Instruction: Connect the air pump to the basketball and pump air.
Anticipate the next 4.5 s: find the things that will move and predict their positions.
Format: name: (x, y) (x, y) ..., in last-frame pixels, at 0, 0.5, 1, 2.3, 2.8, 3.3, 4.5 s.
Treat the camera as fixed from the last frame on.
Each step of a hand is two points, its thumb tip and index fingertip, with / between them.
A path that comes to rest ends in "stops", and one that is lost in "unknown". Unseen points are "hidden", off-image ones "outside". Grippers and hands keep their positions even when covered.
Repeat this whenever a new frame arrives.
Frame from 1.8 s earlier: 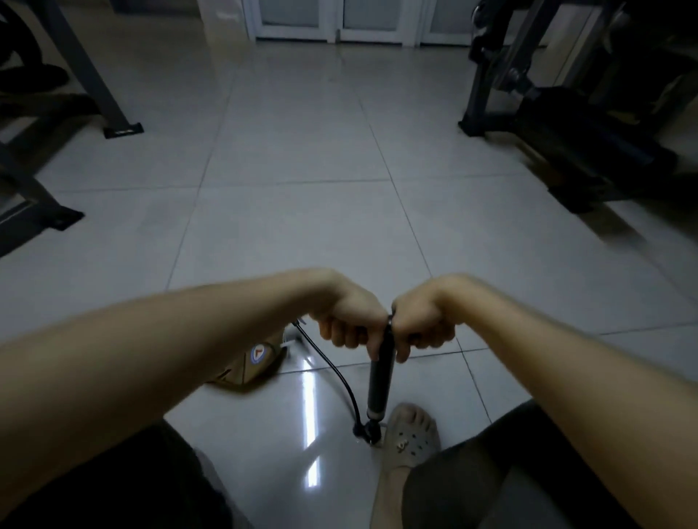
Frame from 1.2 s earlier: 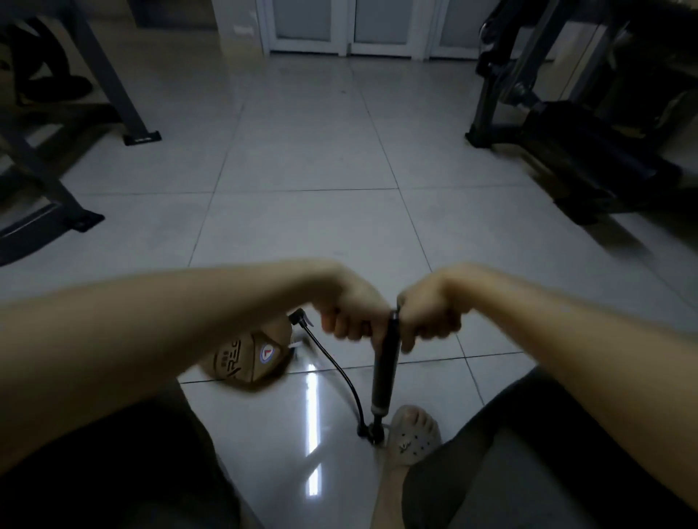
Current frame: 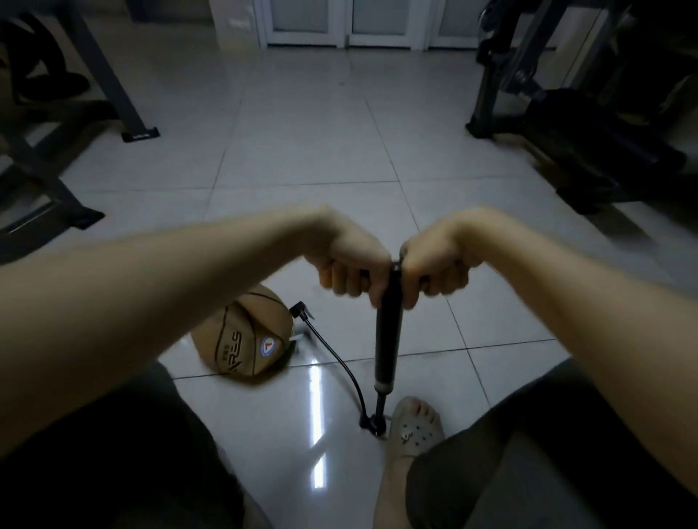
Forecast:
black hand air pump with hose: (386, 347) (379, 405) (379, 360) (380, 401) (386, 347) (383, 405) (385, 359)
left hand: (363, 303)/(365, 273) (367, 410)/(367, 399) (354, 325)/(358, 297) (373, 400)/(369, 390) (365, 306)/(365, 279) (371, 414)/(376, 404) (371, 323)/(367, 300)
right hand: (415, 306)/(422, 279) (405, 402)/(406, 400) (409, 325)/(411, 310) (405, 395)/(411, 389) (418, 309)/(423, 289) (408, 409)/(413, 400) (409, 324)/(415, 299)

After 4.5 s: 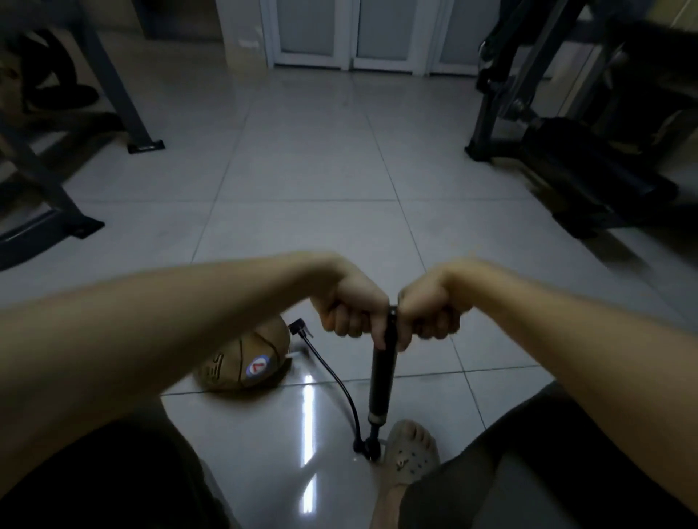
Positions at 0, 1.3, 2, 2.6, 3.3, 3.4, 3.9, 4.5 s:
black hand air pump with hose: (382, 384) (379, 358) (390, 338) (373, 380) (400, 360) (385, 380) (373, 389) (384, 387)
left hand: (369, 346)/(366, 322) (363, 316)/(364, 296) (380, 291)/(382, 267) (359, 352)/(366, 330) (402, 314)/(412, 292) (383, 343)/(389, 328) (371, 358)/(377, 340) (380, 356)/(387, 342)
right hand: (407, 348)/(414, 323) (403, 322)/(406, 297) (419, 300)/(427, 274) (396, 365)/(399, 345) (444, 340)/(459, 319) (423, 370)/(430, 353) (406, 383)/(411, 373) (415, 381)/(417, 373)

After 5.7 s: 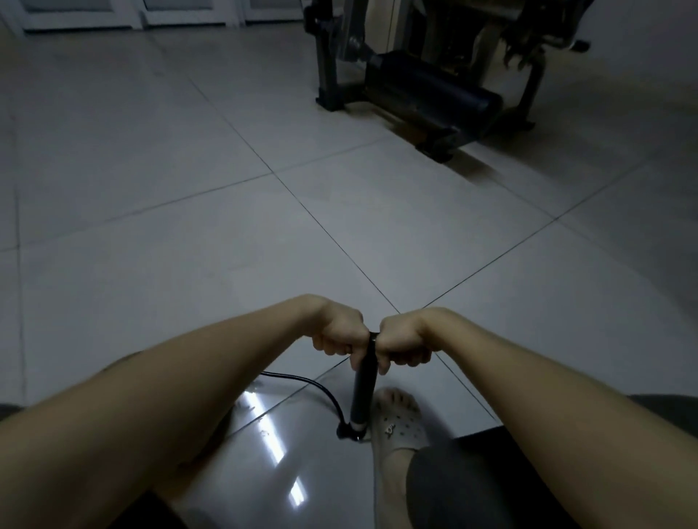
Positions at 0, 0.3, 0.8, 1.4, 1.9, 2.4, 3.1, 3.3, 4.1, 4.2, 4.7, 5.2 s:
black hand air pump with hose: (363, 393) (369, 355) (361, 390) (367, 332) (358, 393) (361, 338) (359, 394) (364, 354) (360, 394) (363, 373) (358, 400) (363, 367)
left hand: (346, 368)/(348, 349) (351, 307)/(350, 279) (344, 370)/(341, 356) (343, 271)/(335, 235) (340, 378)/(340, 364) (335, 281)/(325, 247) (342, 376)/(338, 362) (338, 300)/(332, 271) (334, 372)/(332, 360) (329, 330)/(325, 311) (334, 386)/(332, 375) (326, 319)/(319, 294)
right hand: (388, 371)/(388, 366) (395, 308)/(405, 287) (385, 366)/(384, 362) (389, 270)/(401, 236) (381, 369)/(381, 354) (382, 278)/(390, 244) (380, 367)/(385, 357) (384, 295)/(393, 264) (377, 360)/(379, 351) (376, 319)/(380, 301) (375, 370)/(375, 363) (371, 305)/(377, 280)

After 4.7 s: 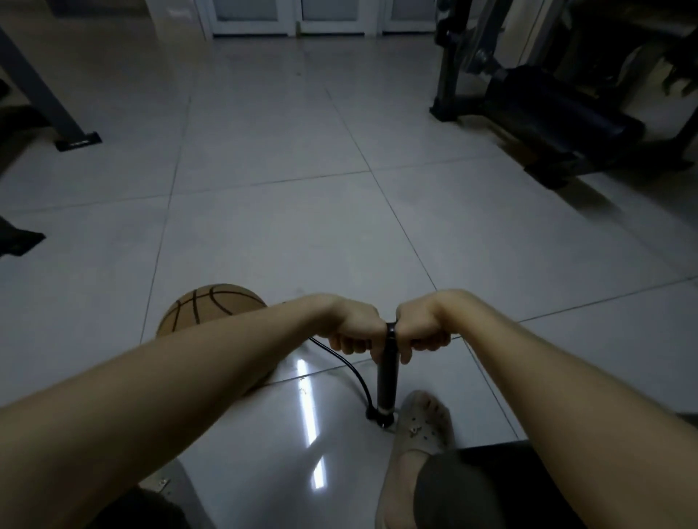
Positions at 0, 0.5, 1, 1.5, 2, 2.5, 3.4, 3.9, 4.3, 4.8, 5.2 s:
black hand air pump with hose: (387, 378) (394, 339) (390, 387) (398, 339) (389, 385) (399, 332) (392, 374) (390, 376) (389, 396) (386, 367) (385, 394)
left hand: (369, 359)/(368, 348) (373, 289)/(371, 263) (380, 371)/(377, 371) (381, 287)/(378, 259) (375, 369)/(372, 362) (379, 280)/(377, 250) (372, 345)/(369, 332) (372, 357)/(372, 349) (375, 381)/(372, 377) (364, 333)/(365, 315) (368, 385)/(367, 383)
right hand: (410, 359)/(412, 352) (416, 289)/(426, 266) (418, 373)/(421, 370) (426, 289)/(434, 270) (414, 366)/(414, 366) (426, 282)/(436, 261) (415, 344)/(422, 333) (418, 357)/(419, 353) (418, 383)/(420, 380) (417, 333)/(418, 325) (409, 385)/(411, 382)

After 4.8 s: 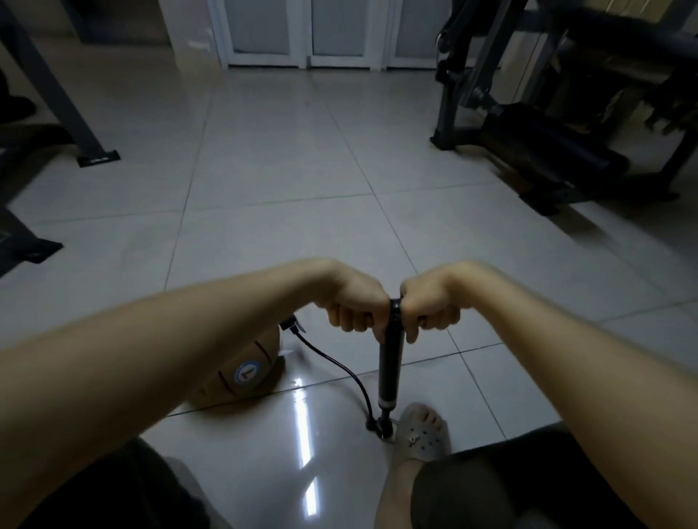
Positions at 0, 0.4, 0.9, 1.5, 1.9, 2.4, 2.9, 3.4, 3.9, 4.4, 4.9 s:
black hand air pump with hose: (389, 369) (387, 398) (398, 356) (390, 404) (404, 344) (392, 400) (405, 328) (392, 386) (404, 325) (393, 391) (404, 328)
left hand: (369, 338)/(371, 320) (371, 389)/(370, 387) (378, 310)/(378, 284) (385, 388)/(378, 385) (386, 293)/(386, 266) (387, 391)/(382, 394) (388, 278)/(388, 250) (384, 375)/(380, 363) (393, 274)/(393, 243) (385, 380)/(380, 370) (393, 277)/(393, 247)
right hand: (417, 339)/(418, 331) (410, 391)/(411, 387) (428, 314)/(430, 303) (420, 397)/(424, 392) (436, 299)/(444, 277) (426, 397)/(426, 394) (432, 286)/(439, 259) (421, 381)/(420, 366) (439, 279)/(449, 255) (420, 383)/(420, 380) (436, 284)/(444, 265)

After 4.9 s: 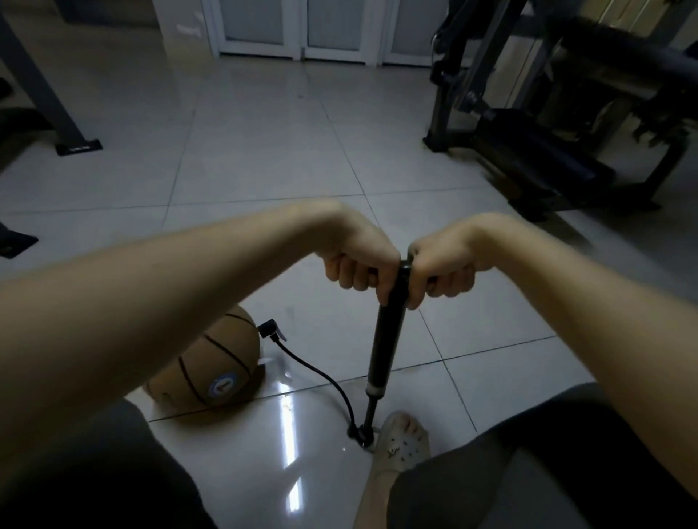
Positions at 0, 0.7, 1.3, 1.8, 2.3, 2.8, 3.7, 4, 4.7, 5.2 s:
black hand air pump with hose: (384, 349) (380, 393) (375, 386) (372, 389) (372, 399) (374, 403) (371, 405) (378, 374) (371, 401) (383, 359)
left hand: (375, 296)/(375, 267) (370, 376)/(368, 366) (363, 367)/(363, 356) (363, 368)/(357, 357) (358, 390)/(359, 376) (361, 391)/(362, 376) (356, 399)/(360, 375) (363, 342)/(363, 313) (360, 398)/(359, 385) (364, 321)/(365, 293)
right hand: (418, 305)/(426, 286) (403, 378)/(409, 371) (402, 369)/(402, 366) (395, 370)/(402, 363) (398, 393)/(401, 381) (404, 393)/(406, 375) (396, 399)/(395, 392) (408, 342)/(411, 324) (395, 398)/(397, 393) (413, 325)/(418, 302)

